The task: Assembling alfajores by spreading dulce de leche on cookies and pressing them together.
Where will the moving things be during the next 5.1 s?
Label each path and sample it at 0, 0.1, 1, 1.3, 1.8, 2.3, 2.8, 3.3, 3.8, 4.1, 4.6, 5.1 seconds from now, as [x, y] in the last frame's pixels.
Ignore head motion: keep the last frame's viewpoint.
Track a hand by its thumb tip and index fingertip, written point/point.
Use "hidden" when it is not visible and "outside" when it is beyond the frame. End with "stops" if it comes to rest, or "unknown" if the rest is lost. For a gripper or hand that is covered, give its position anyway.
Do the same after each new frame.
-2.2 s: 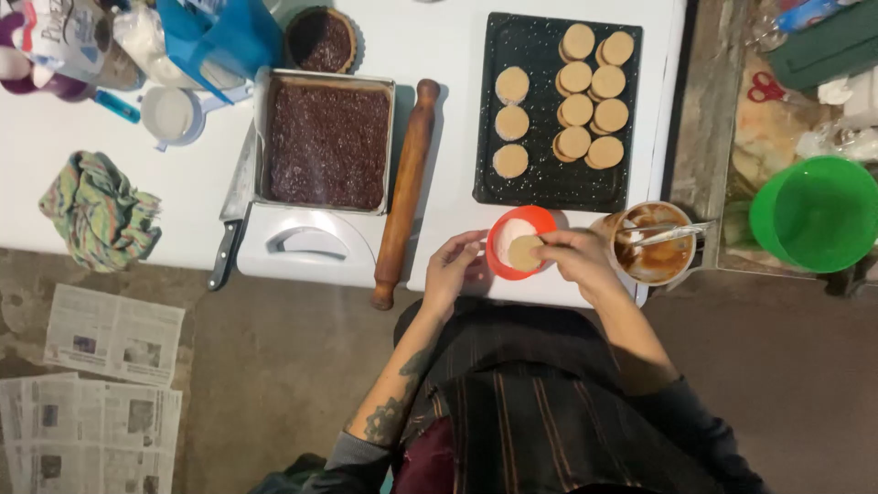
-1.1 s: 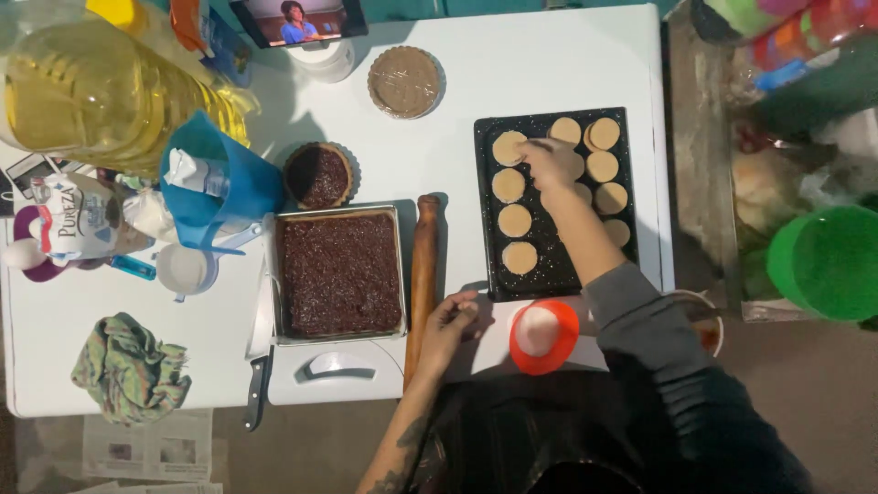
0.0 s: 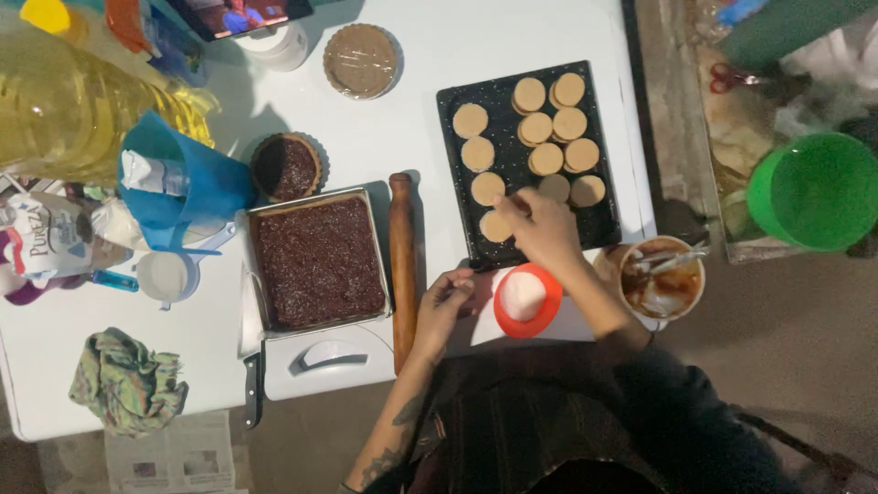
metal spoon: [656, 258] [656, 258] [656, 258] [656, 258] [623, 285] [629, 294] [629, 295] [642, 295] [685, 337] [695, 352] [703, 368] [705, 383]
metal spoon: [679, 258] [679, 258] [679, 258] [679, 258] [668, 281] [695, 286] [688, 285] [681, 284] [742, 323] [747, 325] [753, 350] [739, 302]
left hand: [467, 282]/[471, 274] [466, 281]/[469, 273] [561, 316]/[555, 282] [596, 335]/[579, 297] [632, 332]/[626, 298] [643, 322]/[638, 308] [650, 321]/[646, 307] [651, 315]/[651, 304] [691, 389]/[712, 388] [705, 403]/[716, 417] [716, 423]/[727, 454] [716, 440]/[722, 476]
right hand: [495, 200]/[509, 214] [496, 237]/[517, 247] [687, 346]/[686, 347] [727, 284]/[727, 256] [661, 312]/[662, 294] [742, 315]/[737, 296] [642, 277]/[644, 272] [713, 287]/[708, 277] [797, 337]/[802, 330] [798, 343]/[807, 339] [797, 379]/[816, 372] [778, 312]/[778, 302]

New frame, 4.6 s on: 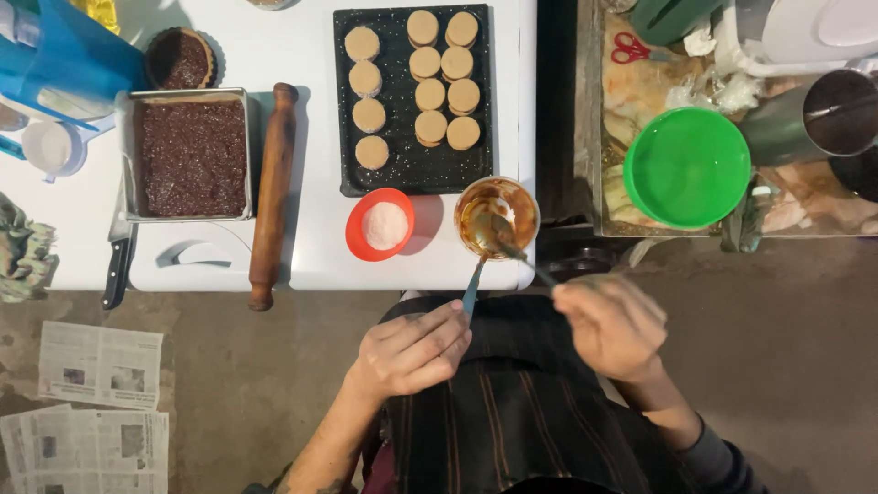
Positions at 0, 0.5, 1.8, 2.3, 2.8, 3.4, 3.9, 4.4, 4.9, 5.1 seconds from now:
metal spoon: [476, 274] [477, 294] [435, 258] [442, 256] [445, 241] [441, 240] [464, 268] [487, 278] [475, 285] [458, 286]
metal spoon: [535, 269] [543, 225] [544, 227] [553, 223] [551, 225] [560, 224] [578, 205] [567, 218] [562, 204] [564, 218]
left hand: [462, 321]/[453, 345] [461, 341]/[447, 368] [393, 271]/[388, 271] [394, 260]/[388, 259] [401, 241]/[395, 243] [387, 251]/[380, 251] [434, 298]/[422, 297] [470, 323]/[462, 345] [469, 337]/[456, 357] [454, 339]/[440, 357]
right hand: [556, 295]/[569, 285] [560, 230]/[566, 222] [585, 236]/[574, 226] [602, 215]/[587, 213] [602, 215]/[582, 216] [601, 227]/[593, 220] [638, 203]/[617, 203] [622, 196]/[602, 202] [613, 173]/[593, 184] [632, 198]/[606, 205]

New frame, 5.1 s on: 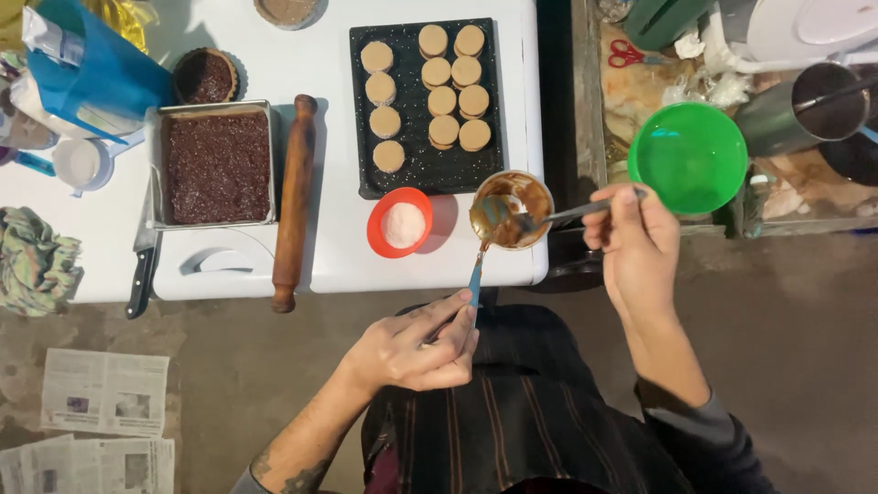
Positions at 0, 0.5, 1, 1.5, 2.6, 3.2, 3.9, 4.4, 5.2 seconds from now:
alfajor sandwich cookie: [443, 132] [443, 132] [443, 132] [443, 132] [443, 132] [443, 132] [443, 132] [443, 132] [446, 162]
metal spoon: [479, 265] [466, 268] [535, 232] [803, 258] [839, 195] stops
metal spoon: [565, 214] [561, 257] [710, 331] outside outside [746, 275] [557, 243] [546, 158] [540, 149]
small red bowl of shredded coconut: [399, 222] [399, 222] [399, 222] [399, 222] [399, 222] [399, 222] [418, 245] [395, 236] [395, 236]
left hand: [470, 325]/[459, 341] [444, 322]/[431, 337] [454, 253]/[440, 256] [722, 256]/[716, 260] [716, 224]/[710, 225] [548, 306]/[551, 301] [386, 237]/[393, 231] [399, 187]/[395, 177] [448, 174]/[431, 164]
right hand: [628, 190]/[604, 198] [613, 265]/[594, 260] [751, 350]/[738, 342] outside outside [784, 312]/[763, 289] [575, 258]/[571, 259] [564, 174]/[559, 174] [559, 162]/[553, 164]

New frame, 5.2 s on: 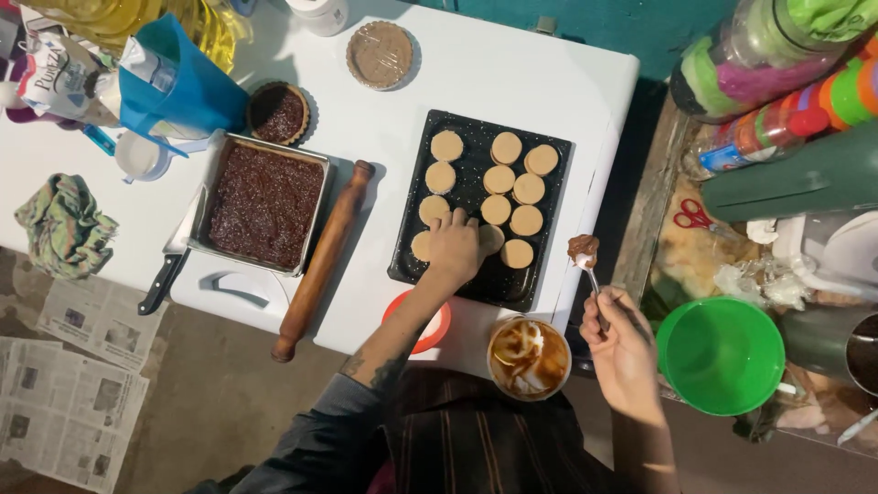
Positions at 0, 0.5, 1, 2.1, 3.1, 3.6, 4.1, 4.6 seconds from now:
alfajor sandwich cookie: [488, 239] [488, 242] [487, 260] [391, 275] [301, 320] [293, 342] [283, 376] [268, 388]
metal spoon: [591, 277] [585, 274] [588, 276] [520, 293] [403, 349] [412, 366] [396, 413] [436, 388]
left hand: [486, 246]/[472, 229] [485, 246]/[474, 228] [485, 254]/[477, 235] [396, 278]/[405, 261] [345, 333]/[316, 298] [335, 346]/[304, 317] [333, 371]/[293, 351] [322, 370]/[280, 368]
right hand: [607, 300]/[600, 297] [601, 297]/[595, 295] [603, 302]/[596, 300] [534, 317]/[526, 305] [408, 378]/[417, 365] [426, 399]/[430, 386] [423, 441]/[432, 440] [443, 423]/[454, 415]

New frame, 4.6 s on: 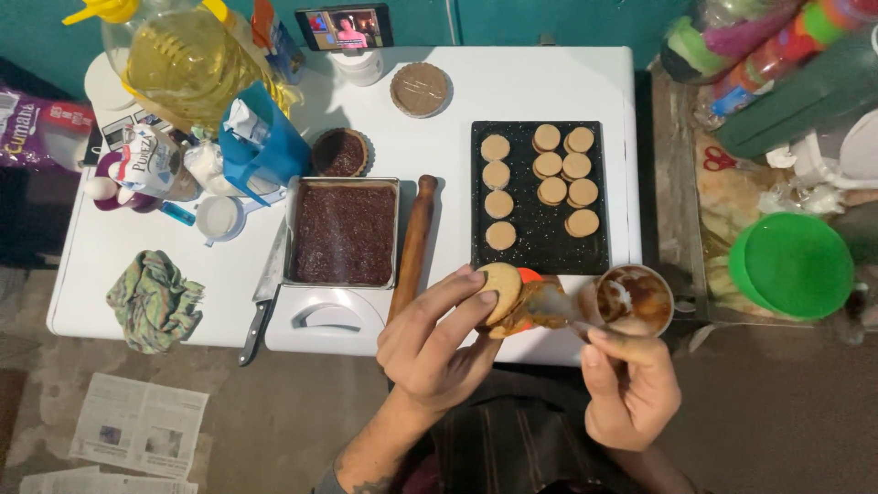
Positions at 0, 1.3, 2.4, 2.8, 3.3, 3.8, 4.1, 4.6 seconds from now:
alfajor sandwich cookie: [498, 294] [507, 302] [504, 318] [500, 313] [491, 318] [492, 311] [488, 315] [488, 300]
metal spoon: [573, 322] [579, 311] [571, 322] [561, 338] [556, 328] [562, 332] [553, 326] [546, 324]
left hand: [495, 306]/[484, 291] [510, 312]/[490, 295] [524, 335]/[495, 302] [514, 327]/[492, 293] [518, 343]/[482, 301] [505, 327]/[488, 298] [511, 335]/[479, 303] [502, 317]/[482, 283]
right hand: [589, 352]/[599, 339] [590, 338]/[598, 322] [592, 349]/[600, 333] [589, 355]/[596, 341] [578, 350]/[581, 338] [587, 353]/[590, 338] [574, 347]/[577, 336] [575, 345]/[575, 331]

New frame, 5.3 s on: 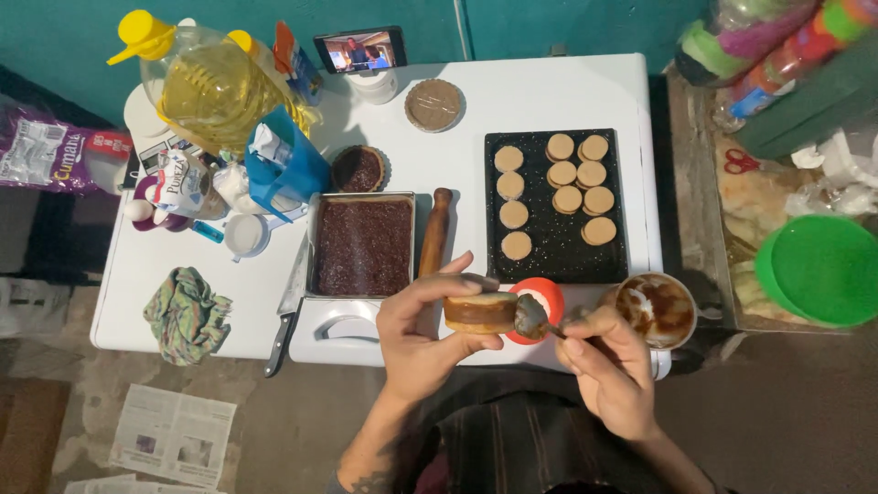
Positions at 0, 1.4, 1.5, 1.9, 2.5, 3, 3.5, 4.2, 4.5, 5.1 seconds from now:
alfajor sandwich cookie: [480, 312] [489, 317] [486, 317] [481, 298] [467, 269] [456, 259] [453, 248] [506, 275] [496, 295] [462, 358]
metal spoon: [551, 328] [582, 332] [583, 331] [578, 327] [553, 316] [573, 286] [577, 301] [663, 296] [640, 333] [600, 378]
left hand: [503, 344]/[476, 293] [512, 345]/[482, 299] [508, 348]/[479, 297] [488, 335]/[464, 274] [458, 283]/[462, 221] [453, 261]/[452, 224] [449, 250]/[447, 228] [510, 287]/[492, 270] [496, 308]/[485, 291] [462, 364]/[453, 361]
right hand: [576, 347]/[574, 337] [589, 350]/[586, 339] [588, 352]/[583, 340] [586, 348]/[579, 336] [561, 339]/[550, 326] [573, 322]/[564, 312] [579, 329]/[564, 325] [641, 310]/[648, 308] [667, 315]/[684, 320] [661, 452]/[664, 441]

